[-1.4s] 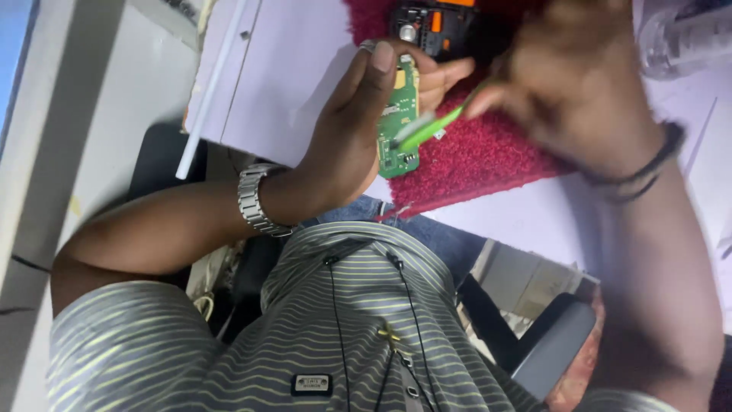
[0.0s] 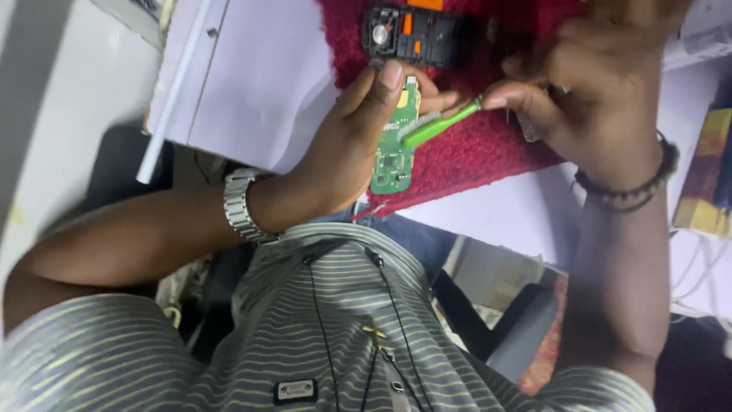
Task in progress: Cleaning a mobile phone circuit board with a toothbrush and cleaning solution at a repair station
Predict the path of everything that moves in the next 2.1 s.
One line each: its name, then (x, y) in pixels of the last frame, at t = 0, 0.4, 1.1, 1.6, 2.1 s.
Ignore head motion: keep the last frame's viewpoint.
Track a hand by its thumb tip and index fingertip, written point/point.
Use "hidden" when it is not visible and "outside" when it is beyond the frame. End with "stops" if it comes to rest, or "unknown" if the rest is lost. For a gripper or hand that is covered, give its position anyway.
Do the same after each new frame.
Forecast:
green phone circuit board: (396, 137) (393, 139) (419, 276) (415, 231) (382, 97)
green toothbrush: (476, 106) (479, 96) (539, 14) (583, 24) outside
left hand: (392, 72)/(429, 98) (390, 72)/(433, 85) (443, 236)/(472, 262) (432, 195)/(471, 172) (392, 97)/(409, 34)
right hand: (473, 118)/(484, 111) (495, 88)/(515, 89) (591, 2)/(620, 5) (564, 6)/(567, 3) (368, 182)/(407, 99)

